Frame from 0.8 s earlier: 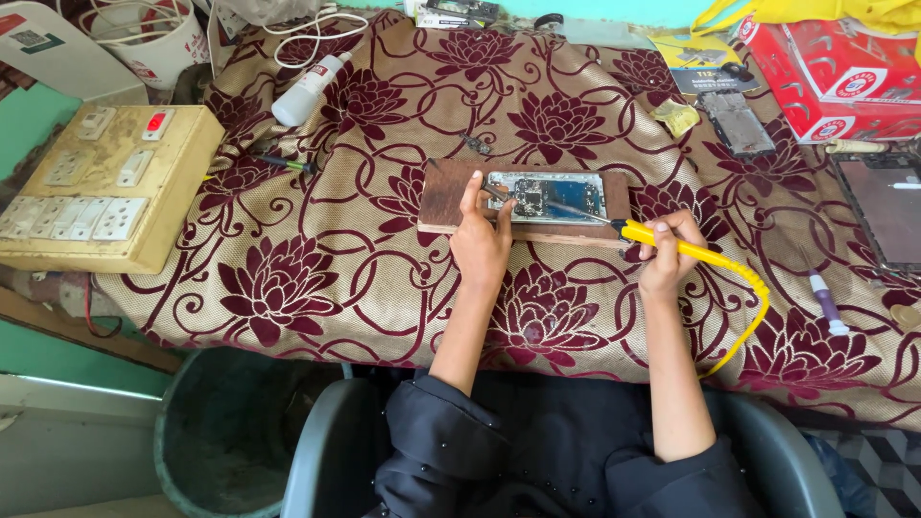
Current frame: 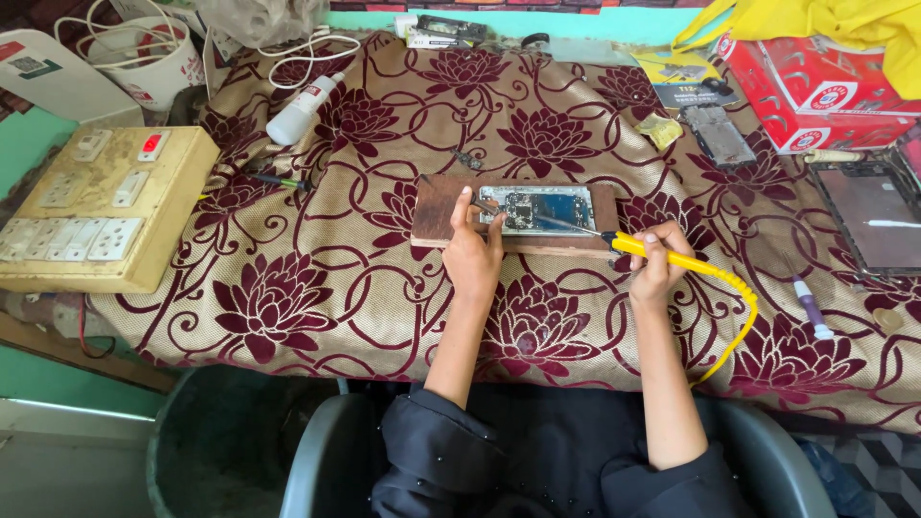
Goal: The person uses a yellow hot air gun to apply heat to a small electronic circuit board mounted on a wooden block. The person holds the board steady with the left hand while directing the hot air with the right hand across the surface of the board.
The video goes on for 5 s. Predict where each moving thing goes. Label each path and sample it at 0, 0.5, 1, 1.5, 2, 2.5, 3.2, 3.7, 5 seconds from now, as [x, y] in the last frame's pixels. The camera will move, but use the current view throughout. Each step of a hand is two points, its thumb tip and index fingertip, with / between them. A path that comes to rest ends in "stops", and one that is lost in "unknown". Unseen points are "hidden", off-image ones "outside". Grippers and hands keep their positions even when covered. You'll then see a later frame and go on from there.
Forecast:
yellow soldering iron: [642, 249] [641, 249] [641, 251] [645, 250] [646, 252] [648, 253] [647, 247] [626, 233] [602, 239]
right hand: [652, 235]/[644, 244] [650, 235]/[641, 244] [652, 238]/[644, 247] [656, 237]/[649, 246] [658, 239]/[652, 247] [661, 241]/[654, 250] [658, 234]/[651, 243] [631, 224]/[624, 223] [607, 235]/[597, 232]

